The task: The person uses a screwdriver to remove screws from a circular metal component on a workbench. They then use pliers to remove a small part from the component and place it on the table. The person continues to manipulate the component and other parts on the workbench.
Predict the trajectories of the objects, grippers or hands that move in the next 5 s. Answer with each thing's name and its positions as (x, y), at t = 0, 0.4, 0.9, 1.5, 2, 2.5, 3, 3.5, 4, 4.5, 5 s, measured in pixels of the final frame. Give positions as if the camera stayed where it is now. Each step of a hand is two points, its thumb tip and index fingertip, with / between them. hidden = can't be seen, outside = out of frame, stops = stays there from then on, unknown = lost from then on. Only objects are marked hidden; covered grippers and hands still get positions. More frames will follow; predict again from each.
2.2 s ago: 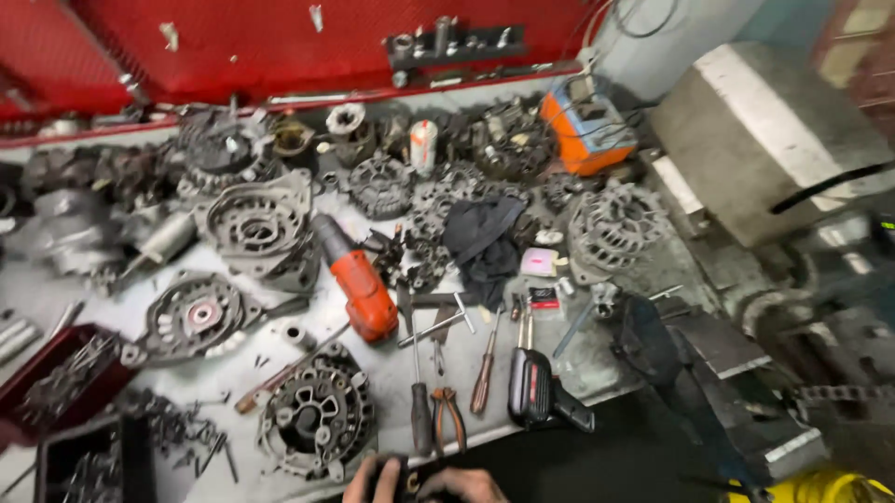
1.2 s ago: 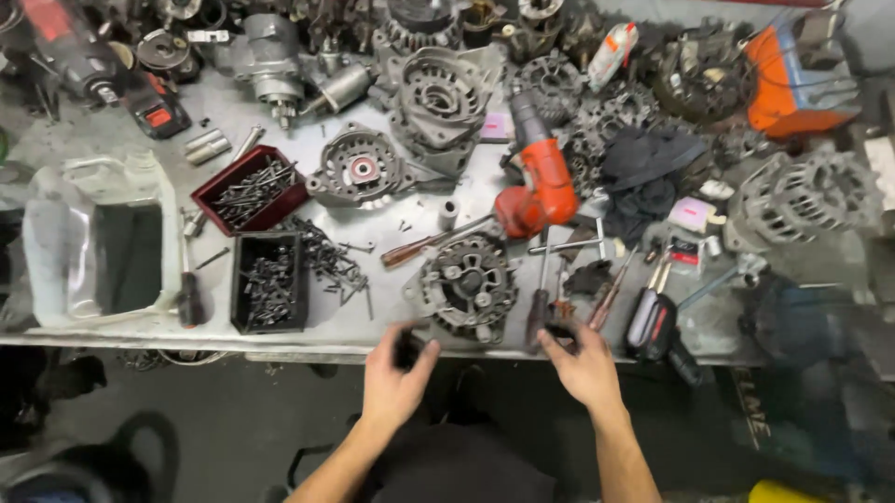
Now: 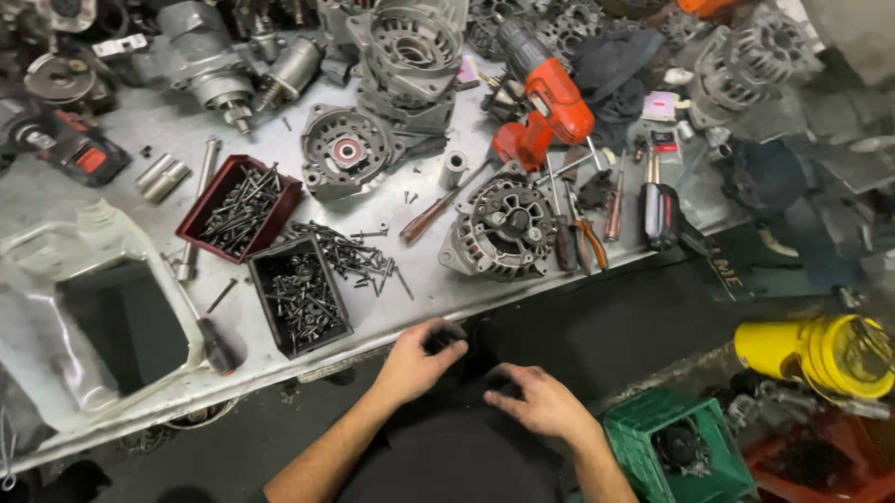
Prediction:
left hand: (463, 347)/(461, 336) (462, 332)/(459, 304) (491, 279)/(491, 249) (478, 269)/(473, 230) (463, 268)/(461, 243) (473, 265)/(475, 229) (468, 265)/(470, 231) (474, 260)/(473, 224) (474, 260)/(470, 227) (464, 266)/(475, 234) (490, 274)/(478, 250)
right hand: (488, 399)/(493, 376) (481, 401)/(487, 377) (480, 403)/(485, 382) (482, 403)/(485, 384) (486, 406)/(489, 385) (486, 411)/(488, 391) stops

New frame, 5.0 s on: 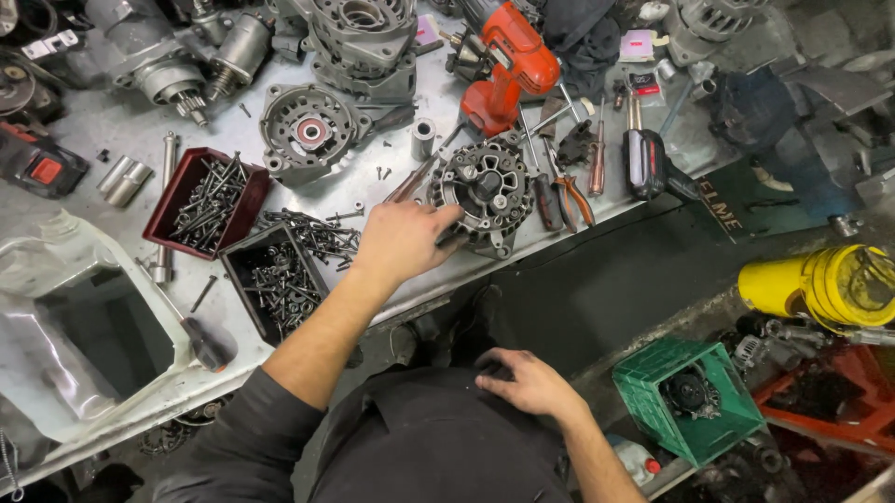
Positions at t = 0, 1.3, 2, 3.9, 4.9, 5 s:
left hand: (464, 244)/(449, 221) (437, 243)/(444, 210) (402, 271)/(410, 292) (468, 240)/(445, 149) (456, 248)/(419, 194) (450, 239)/(413, 202)

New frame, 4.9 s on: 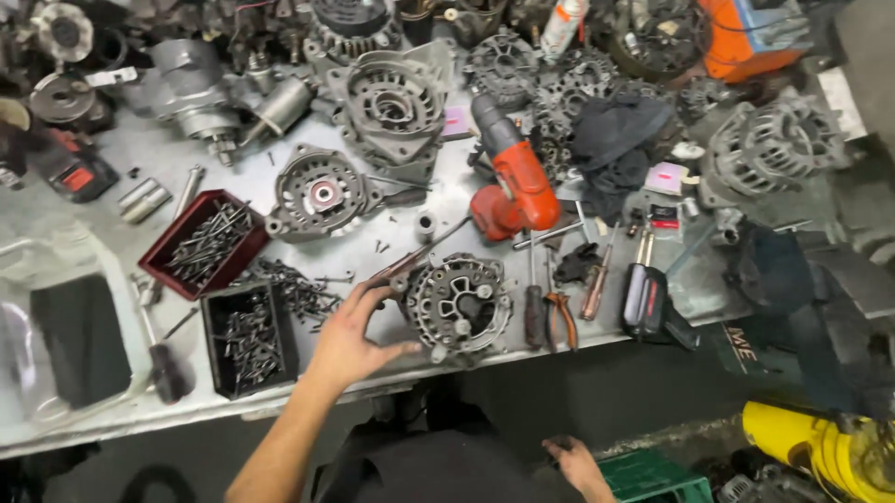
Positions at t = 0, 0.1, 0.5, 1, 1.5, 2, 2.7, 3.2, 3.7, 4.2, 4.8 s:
left hand: (416, 354)/(396, 292) (413, 343)/(389, 297) (392, 295)/(385, 275) (413, 292)/(412, 276) (396, 372)/(394, 363) (404, 377)/(401, 368) (483, 343)/(475, 285) (472, 324)/(474, 293) (462, 322)/(472, 292) stops
right hand: (545, 444)/(547, 444) (541, 443)/(544, 443) (533, 456)/(536, 455) (519, 478)/(529, 486) (507, 479)/(510, 483) (505, 492)/(504, 488) (509, 493)/(512, 490) (509, 474)/(511, 478) stops

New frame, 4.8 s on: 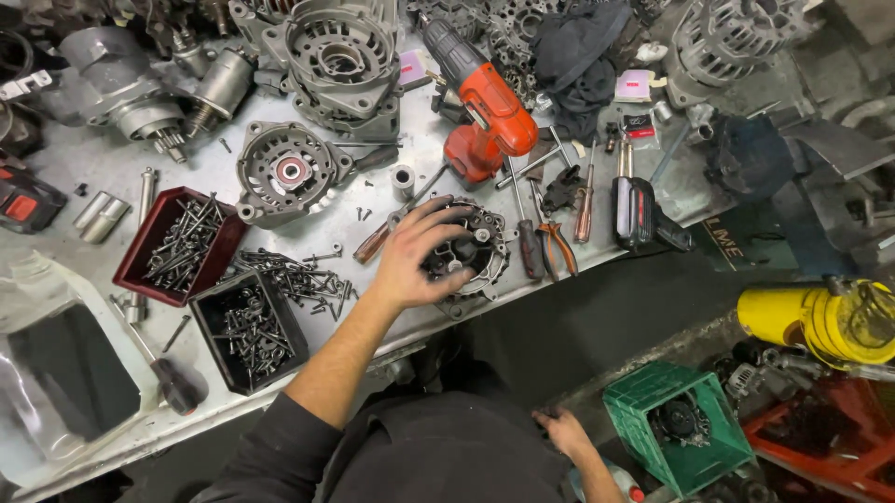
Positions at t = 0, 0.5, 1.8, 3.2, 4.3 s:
left hand: (465, 268)/(465, 235) (453, 271)/(445, 258) (460, 312)/(446, 234) (453, 322)/(407, 255) (445, 364)/(437, 343)
right hand: (536, 412)/(539, 415) (544, 416)/(545, 415) (471, 341)/(510, 272) (490, 404)/(494, 354) (595, 184)/(597, 160)

